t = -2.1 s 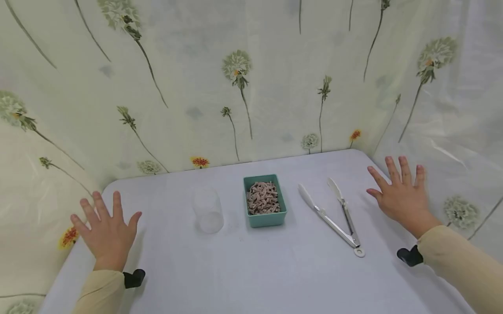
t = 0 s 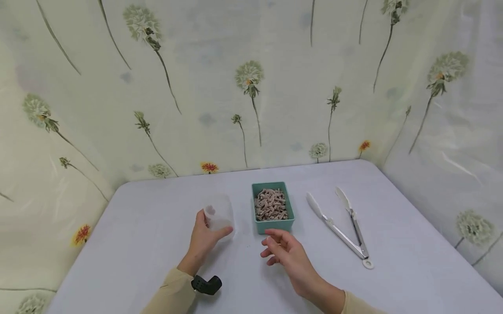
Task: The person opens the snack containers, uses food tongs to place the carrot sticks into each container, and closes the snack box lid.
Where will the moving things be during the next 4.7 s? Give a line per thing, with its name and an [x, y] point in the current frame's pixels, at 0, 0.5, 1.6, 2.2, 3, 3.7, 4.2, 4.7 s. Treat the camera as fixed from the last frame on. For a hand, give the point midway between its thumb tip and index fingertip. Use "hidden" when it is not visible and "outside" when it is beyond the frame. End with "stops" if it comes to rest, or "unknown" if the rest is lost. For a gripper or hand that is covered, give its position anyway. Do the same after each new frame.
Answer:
clear plastic jar: [219, 215] [238, 235] [248, 250] [250, 257] [250, 258] [251, 258] [252, 259] [252, 255]
clear round lid: [218, 205] [239, 225] [249, 236] [252, 240] [252, 242] [253, 244] [254, 245] [254, 240]
left hand: [232, 215] [253, 233] [263, 245] stops
right hand: [274, 232] [258, 219] [248, 228] [250, 237] [251, 238] [252, 240] [253, 243] [255, 238]

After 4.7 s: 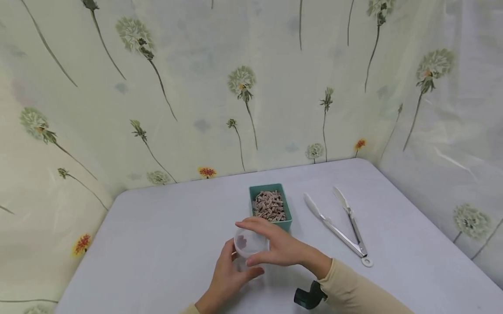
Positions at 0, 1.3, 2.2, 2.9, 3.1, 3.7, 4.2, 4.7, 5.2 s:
clear plastic jar: [251, 257] [252, 260] [250, 256] [244, 249] [241, 248] [230, 241] stops
clear round lid: [251, 242] [253, 243] [271, 227] [301, 290] stops
white-tipped metal tongs: [341, 226] [341, 226] [341, 226] [341, 226] [341, 226] [340, 223] [346, 219] [327, 204] [288, 205]
left hand: [263, 248] [265, 249] [260, 251] [254, 246] [252, 245] [240, 239] stops
right hand: [252, 240] [252, 241] [274, 223] [302, 277] [326, 227] [352, 219] [359, 219] [340, 206] [309, 204]

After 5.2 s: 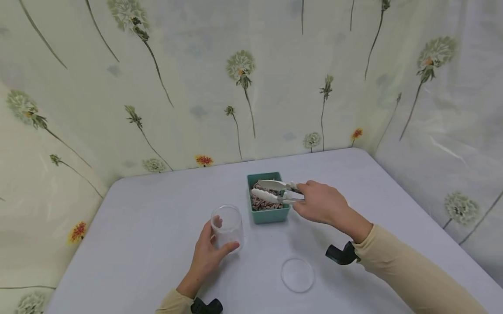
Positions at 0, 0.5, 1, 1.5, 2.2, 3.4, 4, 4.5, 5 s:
white-tipped metal tongs: [290, 193] [285, 193] [281, 194] [288, 191] [295, 190] [274, 207] [267, 214] [273, 197] [285, 188]
right hand: [308, 193] [300, 206] [296, 204] [303, 202] [309, 196] [292, 207] [285, 212] [291, 197] [302, 194]

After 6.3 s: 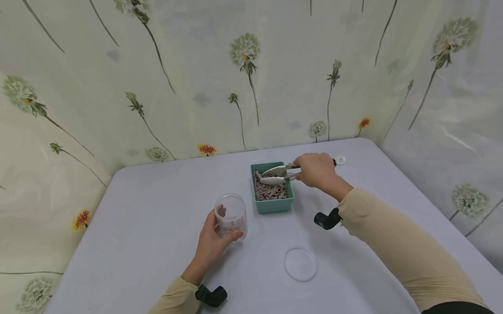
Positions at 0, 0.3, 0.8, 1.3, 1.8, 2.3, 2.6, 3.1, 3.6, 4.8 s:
white-tipped metal tongs: [290, 173] [291, 173] [293, 173] [295, 171] [283, 175] [272, 188] [271, 194] [270, 197] [270, 197] [292, 179]
right hand: [303, 171] [305, 173] [310, 173] [311, 171] [302, 174] [291, 187] [288, 193] [287, 194] [287, 195] [307, 179]

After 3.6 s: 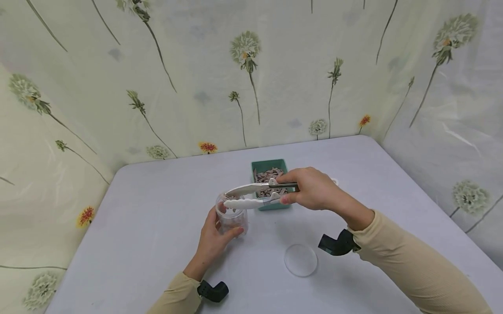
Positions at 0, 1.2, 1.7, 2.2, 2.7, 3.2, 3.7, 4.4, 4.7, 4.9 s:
white-tipped metal tongs: [270, 193] [292, 175] [286, 183] [282, 180] [294, 176] [296, 172] [296, 169] [285, 175] [272, 191] [270, 195]
right hand: [287, 190] [307, 175] [305, 185] [301, 182] [309, 183] [310, 179] [311, 172] [302, 177] [291, 189] [287, 193]

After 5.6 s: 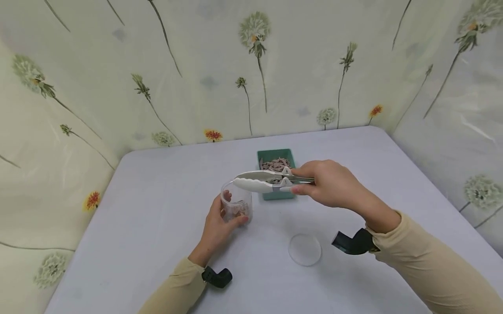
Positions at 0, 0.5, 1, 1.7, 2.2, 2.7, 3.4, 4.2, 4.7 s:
white-tipped metal tongs: [282, 181] [326, 185] [333, 165] [314, 171] [311, 174] [312, 175] [308, 175] [318, 174] [314, 169]
teal box of snack sticks: [277, 174] [277, 174] [288, 174] stops
right hand: [300, 181] [341, 187] [347, 169] [329, 172] [327, 177] [327, 182] [325, 182] [332, 177] [327, 172]

